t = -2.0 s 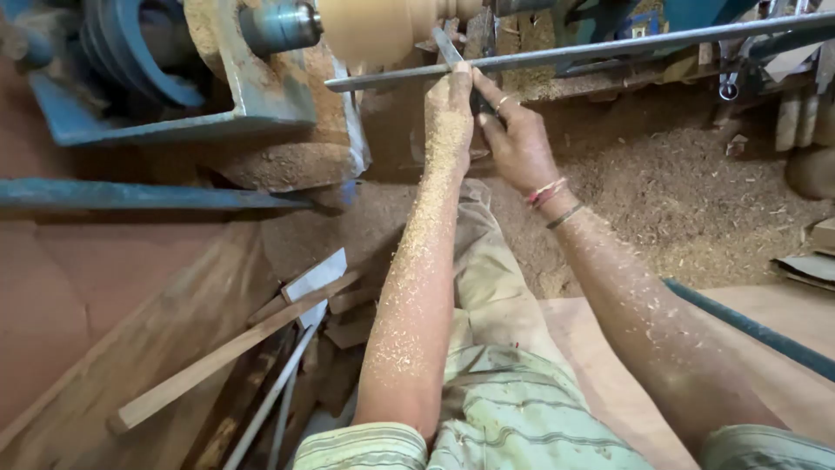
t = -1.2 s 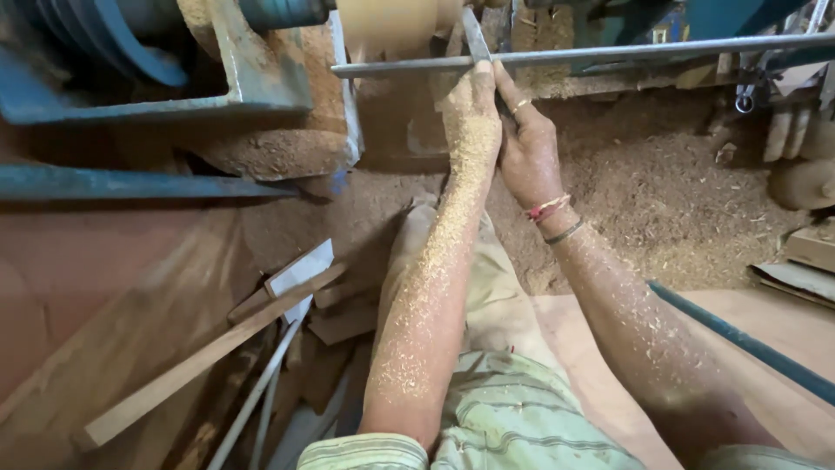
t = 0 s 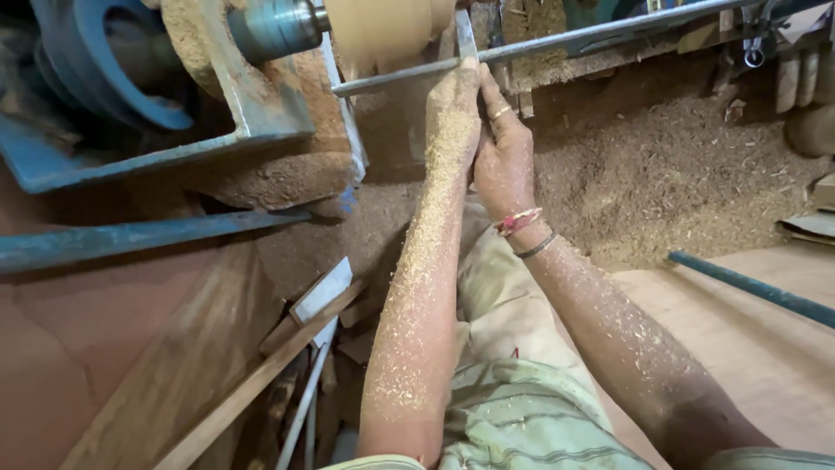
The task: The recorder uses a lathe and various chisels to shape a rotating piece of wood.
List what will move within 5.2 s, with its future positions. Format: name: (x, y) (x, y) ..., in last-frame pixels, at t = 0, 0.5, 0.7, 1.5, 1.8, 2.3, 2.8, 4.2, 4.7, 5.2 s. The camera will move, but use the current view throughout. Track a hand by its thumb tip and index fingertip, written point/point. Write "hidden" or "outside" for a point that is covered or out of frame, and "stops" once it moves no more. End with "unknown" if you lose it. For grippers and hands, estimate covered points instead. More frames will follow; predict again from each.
flat steel turning chisel: (468, 57) (491, 53) (499, 56) (516, 56) (515, 56) (516, 56) (518, 54) (482, 54) (477, 47) (493, 49)
left hand: (469, 61)/(483, 68) (488, 66)/(494, 76) (495, 63)/(501, 77) (513, 58)/(511, 77) (512, 60)/(510, 76) (513, 59)/(511, 77) (516, 58)/(513, 70) (482, 57)/(494, 66) (479, 52)/(491, 63) (492, 58)/(500, 72)
right hand: (473, 116)/(482, 67) (482, 127)/(510, 72) (489, 120)/(518, 70) (497, 116)/(529, 69) (494, 115)/(528, 72) (495, 118)/(527, 74) (498, 117)/(530, 71) (489, 117)/(490, 64) (486, 106)/(490, 55) (494, 113)/(507, 60)

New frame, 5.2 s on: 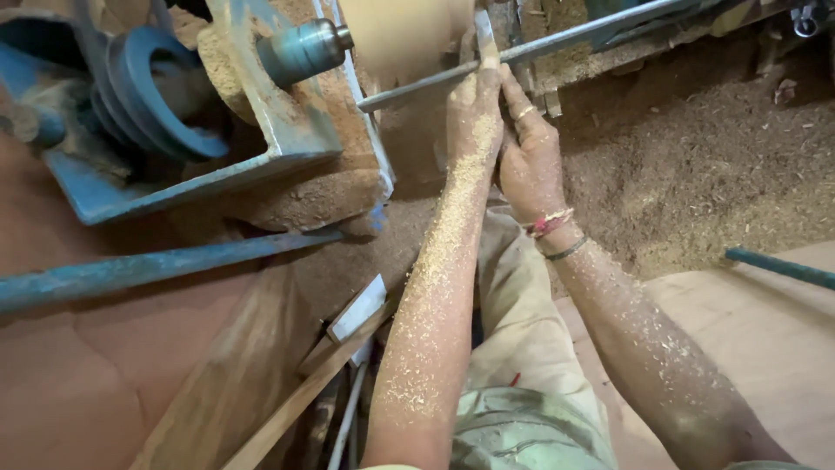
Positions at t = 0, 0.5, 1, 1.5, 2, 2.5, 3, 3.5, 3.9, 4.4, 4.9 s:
flat steel turning chisel: (489, 57) (507, 57) (522, 63) (522, 64) (525, 63) (524, 63) (528, 64) (525, 63) (515, 62) (497, 62) (477, 60)
left hand: (490, 66)/(502, 78) (508, 64)/(516, 72) (519, 68)/(522, 84) (521, 69)/(519, 94) (522, 70)/(525, 93) (522, 68)/(523, 95) (523, 67)/(524, 97) (523, 69)/(524, 95) (513, 70)/(519, 87) (497, 69)/(506, 72) (481, 66)/(495, 70)
right hand: (495, 119)/(502, 67) (498, 123)/(521, 72) (504, 118)/(530, 75) (502, 119)/(534, 72) (503, 117)/(536, 72) (503, 118)/(536, 72) (505, 117)/(540, 74) (505, 118)/(538, 76) (501, 118)/(528, 71) (496, 118)/(510, 72) (500, 112)/(493, 56)

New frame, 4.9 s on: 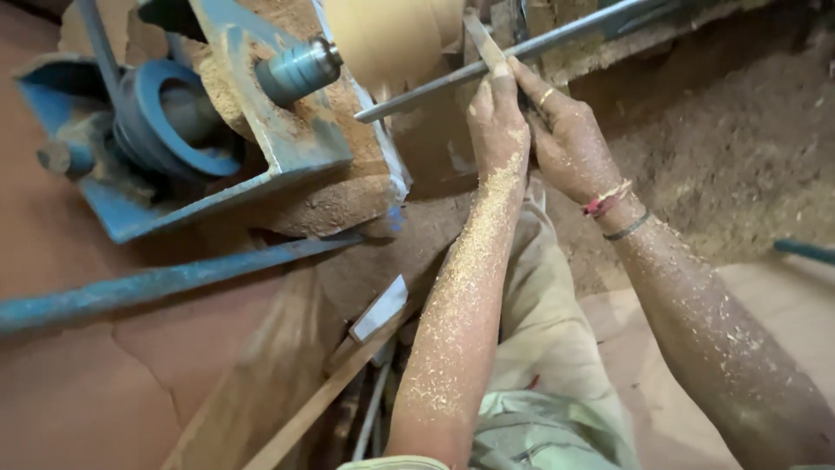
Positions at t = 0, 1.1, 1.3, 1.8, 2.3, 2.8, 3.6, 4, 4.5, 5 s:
flat steel turning chisel: (497, 61) (516, 53) (526, 49) (539, 52) (545, 51) (540, 52) (519, 66) (485, 60) (474, 75) (471, 86)
left hand: (501, 67)/(515, 69) (516, 63)/(524, 62) (528, 57)/(535, 71) (539, 58)/(549, 76) (542, 59)/(551, 77) (538, 59)/(548, 80) (528, 77)/(538, 75) (490, 60)/(509, 63) (477, 67)/(494, 85) (467, 77)/(481, 80)
right hand: (525, 113)/(515, 56) (527, 111)/(533, 55) (530, 111)/(543, 57) (532, 112)/(553, 59) (536, 108)/(562, 59) (537, 113)/(557, 58) (557, 112)/(541, 55) (523, 114)/(510, 60) (518, 124)/(496, 76) (509, 139)/(494, 90)

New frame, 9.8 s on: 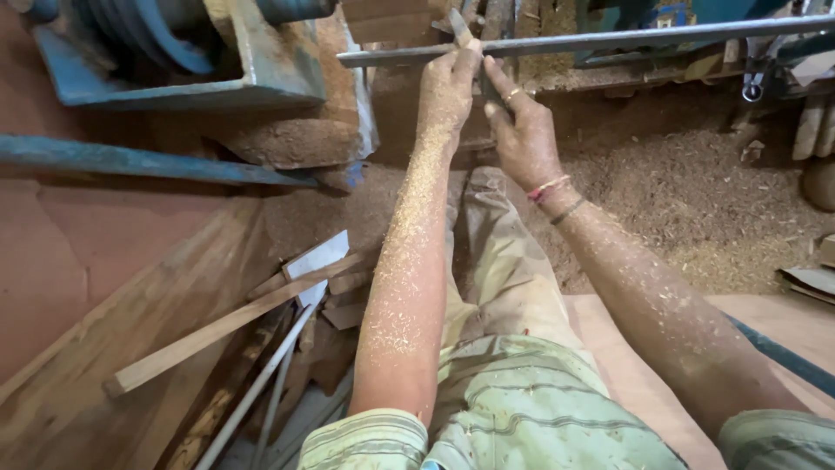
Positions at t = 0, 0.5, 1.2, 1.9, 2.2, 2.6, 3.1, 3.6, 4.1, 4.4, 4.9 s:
left hand: (473, 42)/(492, 61) (471, 42)/(479, 74) (472, 40)/(482, 70) (472, 39)/(482, 64) (473, 37)/(480, 53) (472, 37)/(479, 68) (470, 51)/(477, 70) (470, 45)/(476, 63) (472, 45)/(473, 66) (474, 46)/(481, 69) (474, 47)/(482, 66)

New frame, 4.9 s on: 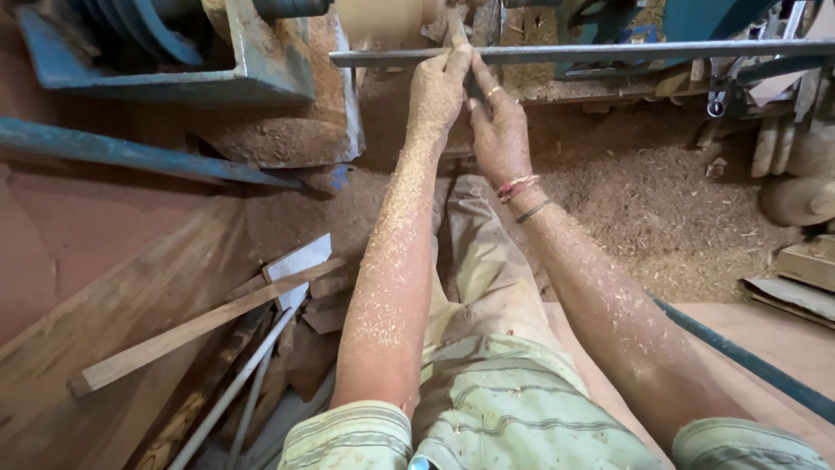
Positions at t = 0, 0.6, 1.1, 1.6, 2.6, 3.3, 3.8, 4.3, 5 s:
left hand: (465, 45)/(472, 66) (461, 50)/(469, 70) (462, 41)/(470, 62) (460, 42)/(485, 56) (465, 34)/(488, 60) (467, 44)/(475, 67) (459, 46)/(475, 61) (460, 45)/(470, 70) (456, 45)/(475, 64)
right hand: (472, 107)/(474, 51) (479, 103)/(471, 54) (475, 102)/(473, 50) (476, 105)/(475, 48) (465, 101)/(483, 51) (481, 108)/(481, 55) (488, 98)/(475, 50) (473, 109)/(474, 56) (489, 96)/(472, 50)

